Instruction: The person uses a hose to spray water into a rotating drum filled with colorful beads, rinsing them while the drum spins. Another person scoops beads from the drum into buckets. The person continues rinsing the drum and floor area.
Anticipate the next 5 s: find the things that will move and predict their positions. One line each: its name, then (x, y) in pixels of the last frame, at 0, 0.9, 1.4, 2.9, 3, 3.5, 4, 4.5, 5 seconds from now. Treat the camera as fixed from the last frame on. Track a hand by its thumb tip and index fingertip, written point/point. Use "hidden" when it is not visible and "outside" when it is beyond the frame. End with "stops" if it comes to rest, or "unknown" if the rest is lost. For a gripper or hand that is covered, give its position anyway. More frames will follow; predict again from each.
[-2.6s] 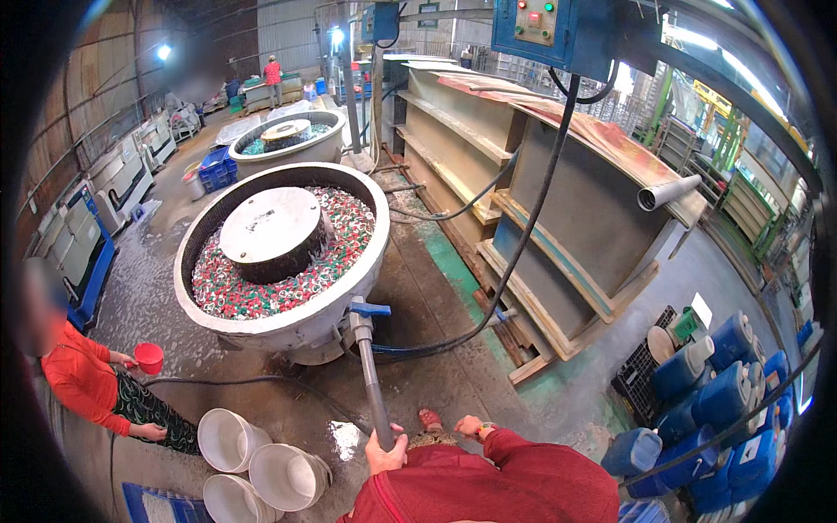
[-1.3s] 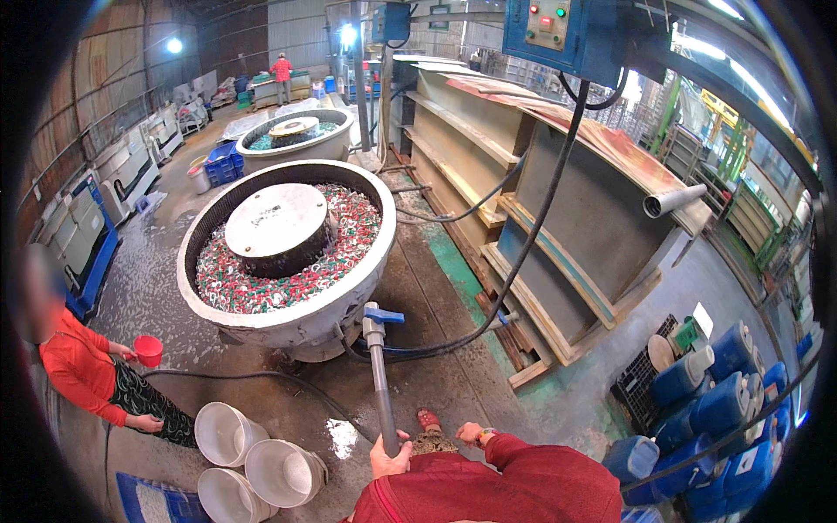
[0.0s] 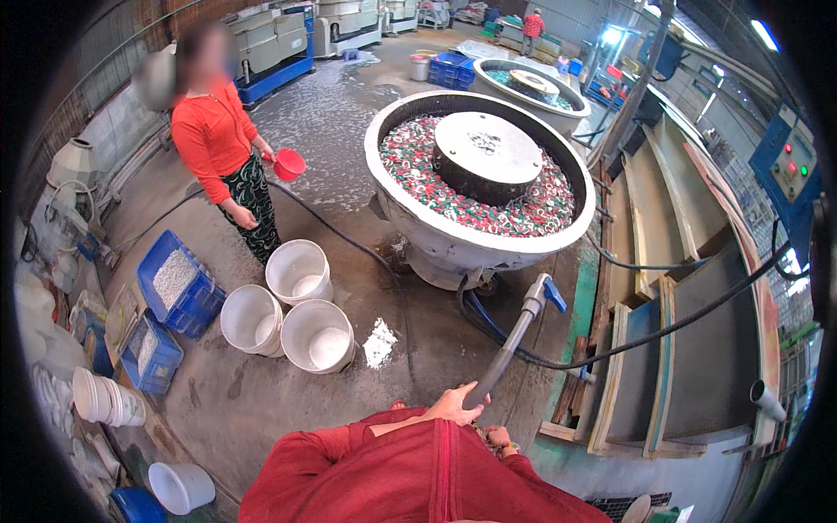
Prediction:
gray water hose with blue valve: (502, 358) (499, 355) (509, 357) (512, 352) (508, 349) (508, 339) (530, 297) (542, 281) (523, 271)
left hand: (479, 407)/(484, 397) (480, 404)/(482, 394) (484, 411)/(488, 400) (482, 408)/(487, 397) (482, 405)/(486, 393) (493, 395)/(495, 385) (532, 347)/(530, 338) (545, 335)/(542, 327) (524, 313)/(522, 306)
right hand: (489, 434)/(480, 429) (490, 430)/(481, 425) (519, 405)/(521, 396) (551, 301)/(556, 288) (547, 295)/(552, 281) (527, 279)/(538, 261) (554, 217)/(541, 227) (554, 214)/(552, 228) (527, 209)/(527, 220)

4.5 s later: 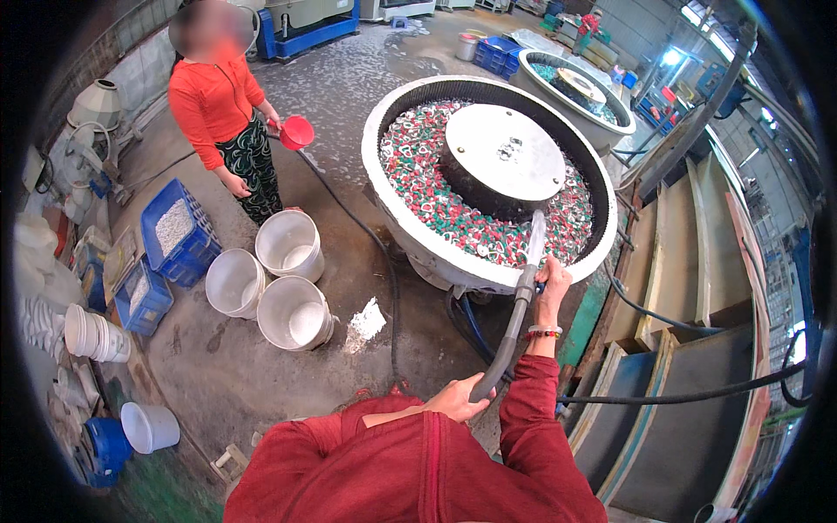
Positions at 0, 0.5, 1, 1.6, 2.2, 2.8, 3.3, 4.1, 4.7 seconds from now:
gray water hose with blue valve: (510, 337) (497, 314) (465, 273) (456, 262) (447, 260) (454, 263) (429, 236) (434, 248) (446, 259)
left hand: (489, 402)/(491, 392) (476, 369)/(478, 359) (436, 313)/(441, 302) (420, 290)/(426, 279) (412, 261)/(420, 272) (413, 266)/(417, 267) (393, 263)/(400, 253) (407, 273)/(410, 264) (414, 272)/(415, 268)
right hand: (552, 256)/(544, 273) (526, 238)/(522, 250) (497, 214)/(495, 230) (494, 215)/(492, 221) (486, 223)/(483, 228) (496, 230)/(495, 233) (472, 206)/(477, 201) (470, 221)/(473, 210) (487, 219)/(499, 216)

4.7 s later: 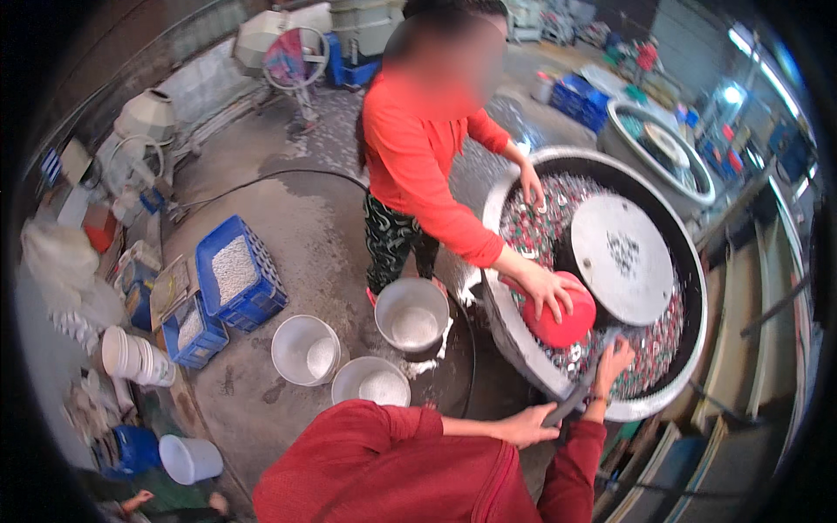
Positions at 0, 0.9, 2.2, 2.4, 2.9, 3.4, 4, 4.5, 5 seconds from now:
gray water hose with blue valve: (575, 399) (571, 409) (571, 408) (572, 413) (531, 382) (578, 428) (547, 405) (574, 423) (541, 397)
left hand: (558, 433)/(555, 423) (559, 448)/(559, 437) (560, 448)/(560, 436) (562, 449)/(560, 439) (538, 415)/(532, 415) (563, 472)/(565, 459) (554, 453)/(552, 439) (567, 462)/(568, 438) (542, 442)/(544, 412)
right hand: (610, 345)/(620, 341) (598, 363)/(594, 364) (598, 359)/(594, 358) (600, 370)/(596, 370) (548, 324)/(546, 325) (603, 375)/(599, 375) (565, 340)/(561, 343) (603, 373)/(597, 375) (558, 326)/(553, 330)

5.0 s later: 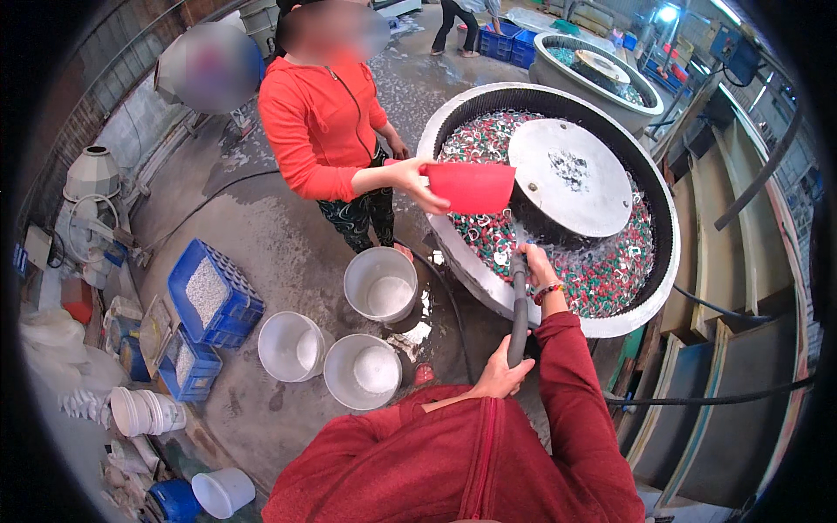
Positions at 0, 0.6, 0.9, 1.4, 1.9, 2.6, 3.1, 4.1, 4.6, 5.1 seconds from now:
gray water hose with blue valve: (521, 320) (515, 309) (543, 331) (552, 329) (482, 283) (517, 325) (521, 324) (544, 325) (504, 308) (561, 342)
left hand: (533, 363)/(526, 333) (520, 356)/(518, 333) (537, 368)/(537, 349) (548, 372)/(547, 355) (491, 330)/(486, 312) (503, 367)/(503, 350) (510, 363)/(507, 344) (535, 364)/(533, 346) (512, 352)/(508, 333) (541, 385)/(546, 367)
right hand: (521, 248)/(518, 254) (524, 252)/(521, 259) (570, 282)/(566, 289) (574, 274)/(569, 280) (494, 221)/(491, 226) (547, 273)/(540, 277) (549, 267)/(542, 271) (569, 276)/(561, 280) (511, 241)/(507, 248) (598, 287)/(590, 289)

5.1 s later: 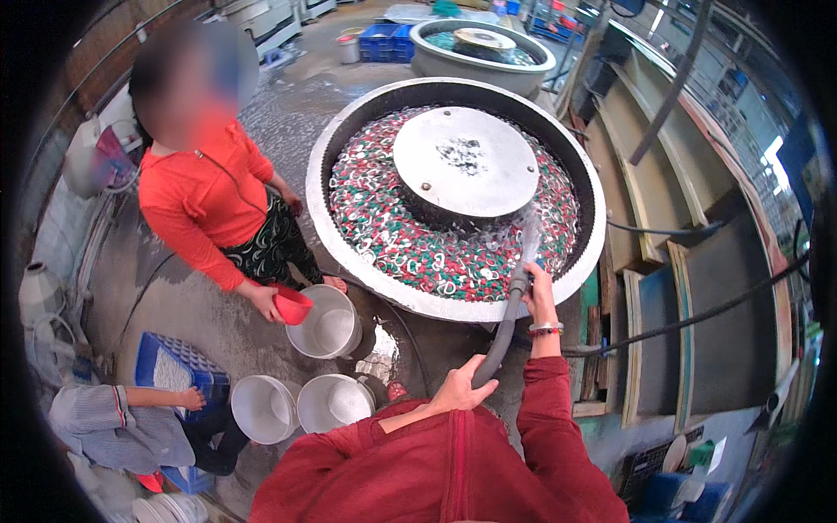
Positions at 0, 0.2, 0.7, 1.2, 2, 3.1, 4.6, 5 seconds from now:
gray water hose with blue valve: (506, 329) (506, 326) (444, 310) (459, 313) (502, 330) (680, 362) (596, 204) (596, 201)
left hand: (497, 380)/(496, 361) (496, 377)/(491, 356) (458, 357)/(446, 338) (453, 358)/(446, 338) (513, 375)/(506, 360) (669, 405)/(662, 387) (610, 218)/(605, 217) (612, 217)/(608, 216)
right hand: (529, 262)/(521, 266) (523, 266)/(517, 270) (441, 249)/(439, 257) (461, 254)/(462, 261) (525, 283)/(519, 267) (699, 310)/(701, 301) (640, 302)/(640, 304) (630, 267)/(627, 270)

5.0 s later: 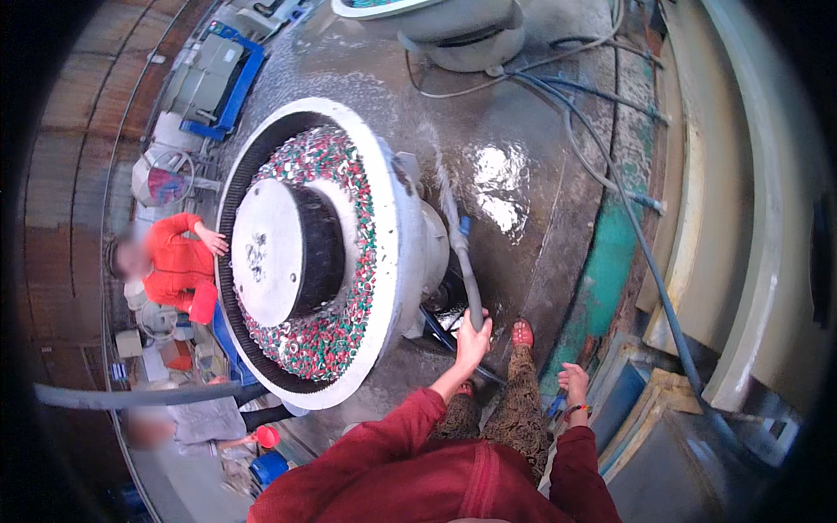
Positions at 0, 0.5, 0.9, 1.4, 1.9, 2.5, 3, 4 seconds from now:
gray water hose with blue valve: (469, 284) (448, 350) (417, 412) (419, 448) (294, 474) (312, 454) (235, 391) (243, 374)
left hand: (489, 321)/(484, 315) (450, 390)/(451, 381) (411, 453)/(415, 443) (397, 492)/(392, 476) (303, 486)/(299, 476) (261, 477)/(254, 468) (219, 453)/(215, 442) (224, 402)/(224, 399)
right hand: (569, 366)/(565, 365) (488, 313)/(493, 286) (446, 365)/(428, 355) (426, 396)/(432, 373) (443, 369)/(443, 374) (349, 425)/(338, 417) (326, 428)/(328, 423) (327, 429)/(330, 423)

